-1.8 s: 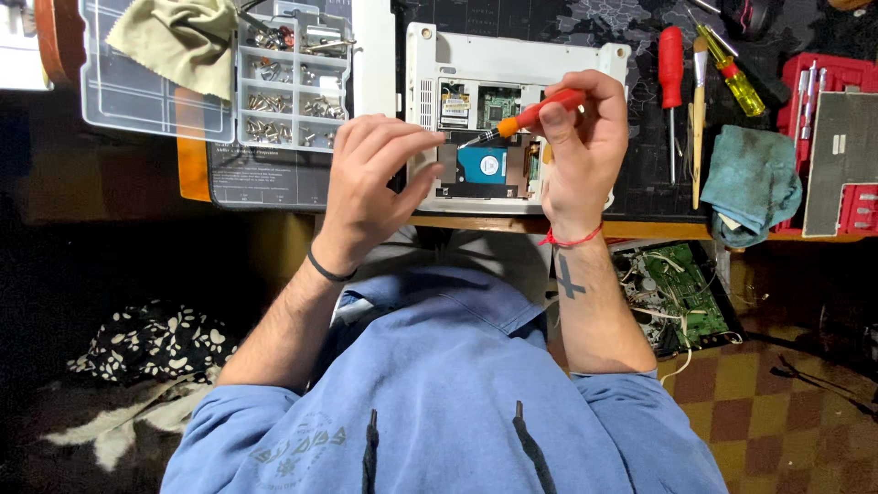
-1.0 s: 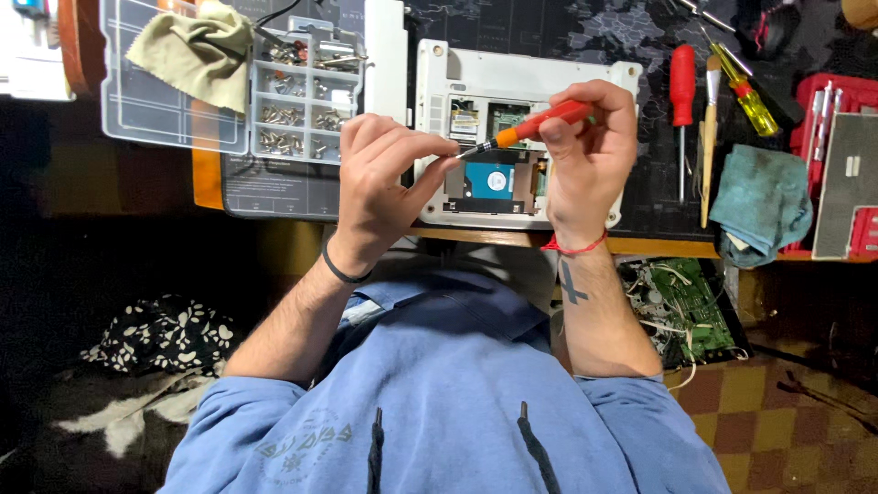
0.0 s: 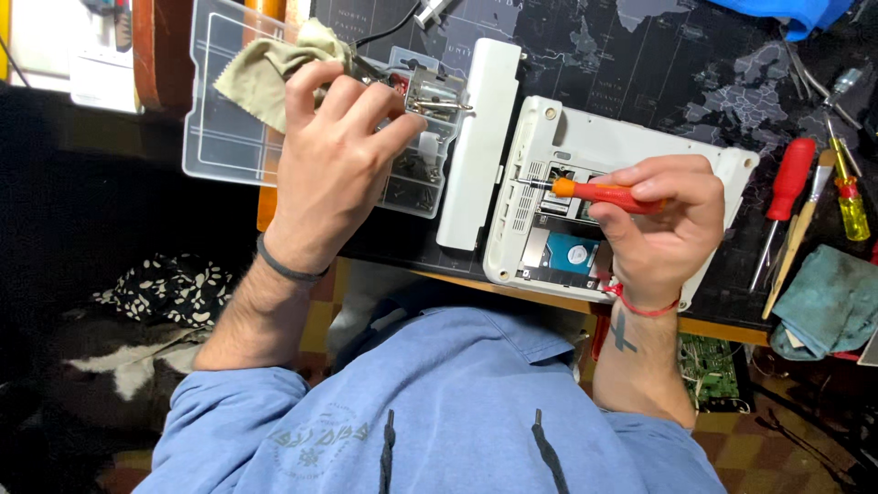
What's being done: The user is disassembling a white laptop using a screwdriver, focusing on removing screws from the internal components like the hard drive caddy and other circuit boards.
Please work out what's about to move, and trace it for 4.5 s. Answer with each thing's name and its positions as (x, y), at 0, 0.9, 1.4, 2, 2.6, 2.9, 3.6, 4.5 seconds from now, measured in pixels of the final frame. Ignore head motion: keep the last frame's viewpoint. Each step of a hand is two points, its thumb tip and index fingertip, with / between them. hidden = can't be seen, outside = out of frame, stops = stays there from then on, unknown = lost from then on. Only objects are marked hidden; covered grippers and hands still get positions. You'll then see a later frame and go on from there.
orange and red screwdriver: (593, 192) (647, 218) (682, 304) (667, 314) (650, 321) (643, 326) (650, 324) (659, 326)
left hand: (396, 101)/(410, 127) (393, 162)/(435, 155) (512, 249)/(571, 250) (522, 242)/(566, 240) stops
right hand: (600, 205)/(644, 192) (662, 237)/(694, 201) (665, 308)/(722, 277) (653, 319)/(670, 294) (627, 320)/(635, 317) (625, 323)/(624, 325) (645, 324)/(637, 317) (647, 322)/(644, 321)

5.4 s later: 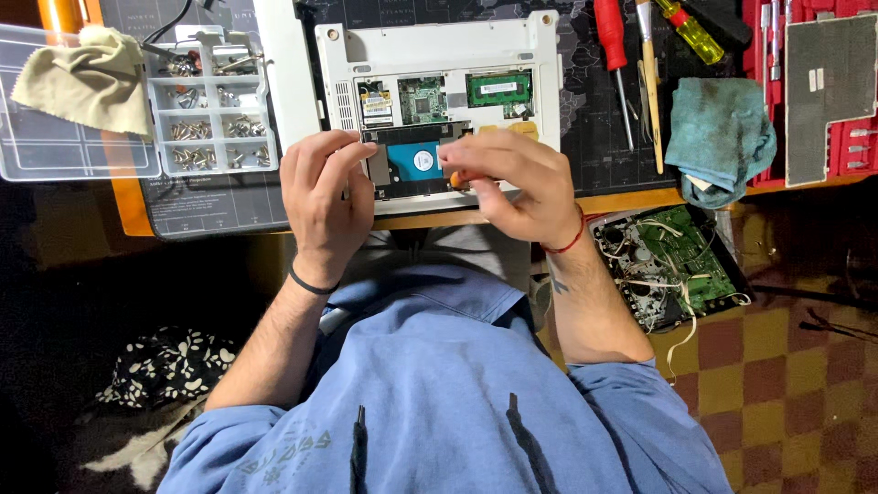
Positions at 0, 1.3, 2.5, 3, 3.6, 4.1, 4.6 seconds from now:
orange and red screwdriver: (464, 176) (463, 177) (496, 139) (504, 102) (486, 108) (456, 98) (323, 95)
tiny screw: hidden hidden (454, 167) (437, 146) (421, 151) (346, 139) hidden
left hand: (345, 163)/(375, 148) (345, 163)/(375, 149) (344, 160)/(372, 151) (406, 160)/(405, 142) (420, 154)/(414, 148) (342, 138)/(335, 142) (175, 86)/(176, 86)
right hand: (473, 178)/(444, 157) (463, 180)/(448, 160) (506, 138)/(508, 104) (525, 92)/(537, 61) (503, 97)/(518, 64) (479, 101)/(502, 68) (338, 114)/(347, 81)

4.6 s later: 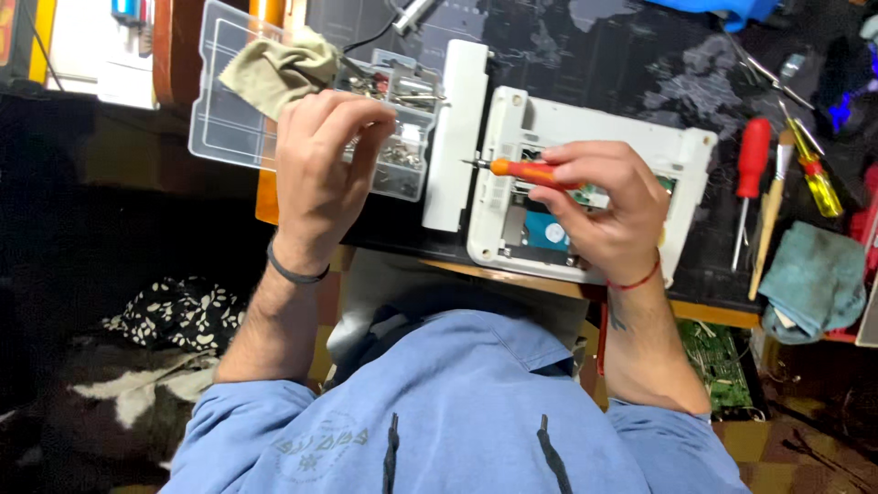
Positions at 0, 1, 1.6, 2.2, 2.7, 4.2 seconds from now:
orange and red screwdriver: (528, 172) (545, 166) (551, 163) (608, 144) (588, 193) (554, 205)
left hand: (386, 117)/(389, 119) (382, 114)/(374, 128) (384, 132)/(387, 138) (401, 132)/(425, 127) (486, 208)/(510, 207) (483, 207)/(508, 206)
right hand: (531, 190)/(562, 171) (556, 182)/(592, 171) (563, 182)/(600, 169) (623, 166)/(650, 137) (587, 203)/(612, 171) (532, 217)/(535, 200)

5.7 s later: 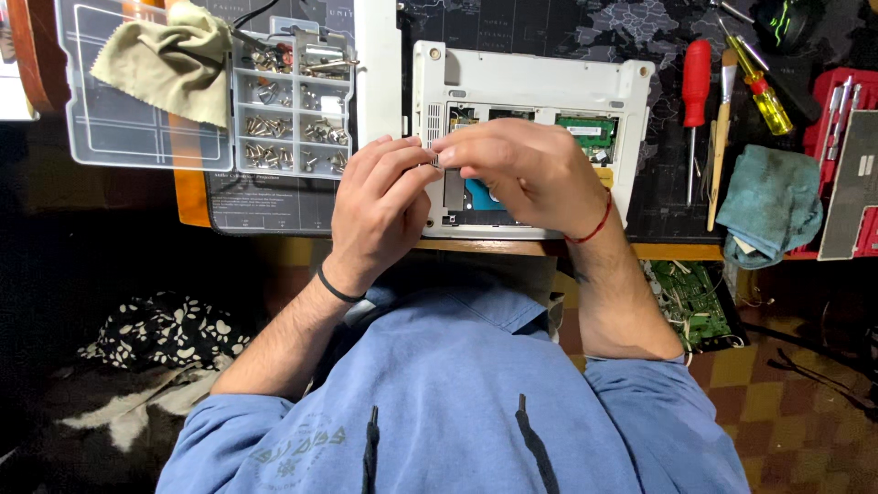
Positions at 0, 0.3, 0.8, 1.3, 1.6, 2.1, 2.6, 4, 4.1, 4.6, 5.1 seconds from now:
orange and red screwdriver: (466, 162) (468, 163) (460, 160) (564, 142) (585, 153) (581, 157) (581, 154) (560, 165) stops
left hand: (412, 177)/(439, 173) (413, 177)/(440, 172) (414, 178)/(440, 173) (413, 179)/(439, 176) (444, 188)/(458, 163) (438, 183)/(439, 169) stops
right hand: (460, 166)/(435, 156) (453, 175)/(443, 158) (452, 162)/(430, 156) (544, 160)/(575, 98) (561, 163)/(591, 115) (554, 164)/(581, 122) (553, 159)/(579, 125) (548, 170)/(550, 153) (551, 170)/(545, 157) (533, 178)/(544, 159) (552, 169)/(539, 158)

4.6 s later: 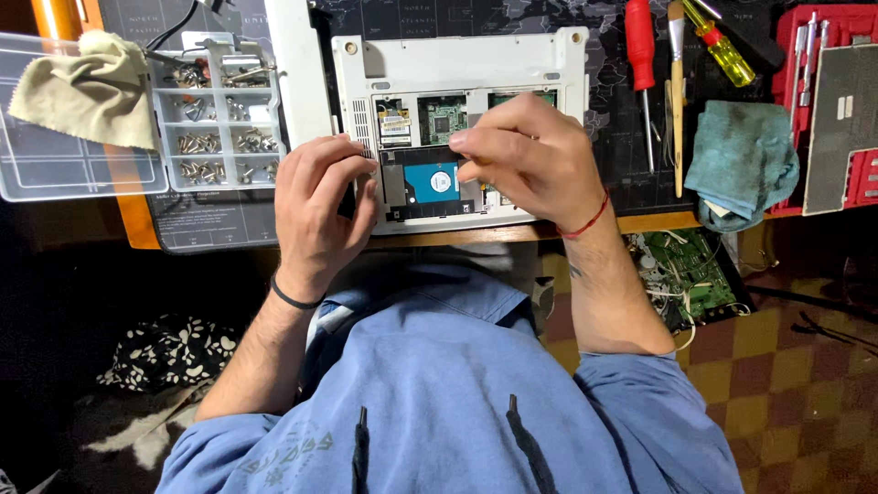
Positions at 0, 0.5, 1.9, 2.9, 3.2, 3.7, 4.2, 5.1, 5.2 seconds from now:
orange and red screwdriver: (473, 156) (471, 151) (476, 146) (475, 143) (475, 148) (478, 142) (479, 145) (486, 141) (488, 140)
right hand: (457, 163)/(455, 142) (467, 151)/(448, 142) (464, 153)/(459, 134) (482, 138)/(451, 117) (465, 156)/(458, 125) (482, 136)/(460, 123) (484, 148)/(452, 121) (502, 140)/(470, 114) (499, 146)/(477, 117)

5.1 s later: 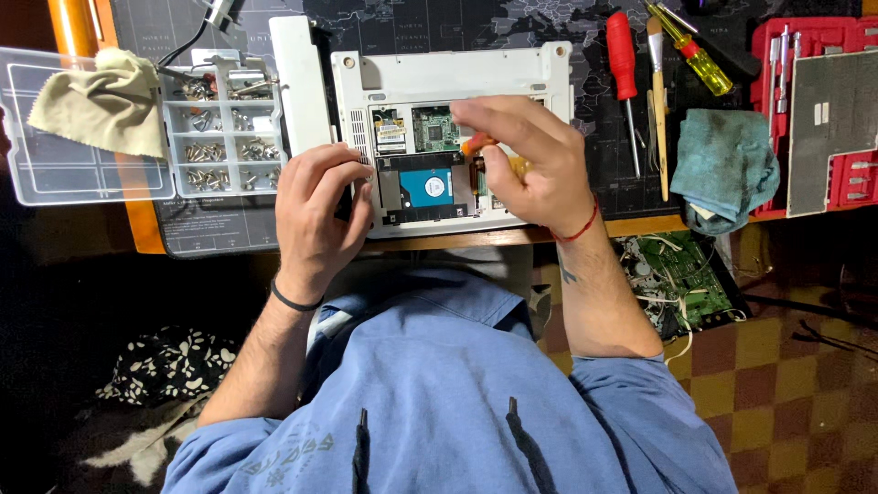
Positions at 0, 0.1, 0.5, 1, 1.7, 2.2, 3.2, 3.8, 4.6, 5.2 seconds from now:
orange and red screwdriver: (476, 143) (478, 141) (472, 140) (470, 143) (487, 134) (514, 115) (483, 121) (354, 146) (360, 144) (367, 125)
tiny screw: hidden hidden hidden hidden hidden (452, 151) (428, 183) (251, 165) hidden hidden
left hand: (365, 181)/(368, 173) (365, 180)/(368, 172) (365, 181)/(367, 173) (365, 180)/(368, 172) (365, 179)/(367, 171) (383, 181)/(385, 176) (406, 176)/(402, 178) (246, 170)/(242, 163) (191, 113)/(206, 115) (210, 122)/(219, 122)
right hand: (492, 142)/(461, 118) (489, 148)/(467, 119) (487, 138)/(459, 110) (464, 146)/(462, 116) (487, 137)/(485, 112) (532, 104)/(543, 77) (503, 108)/(519, 51) (343, 168)/(376, 142) (369, 160)/(388, 139) (370, 144)/(392, 126)

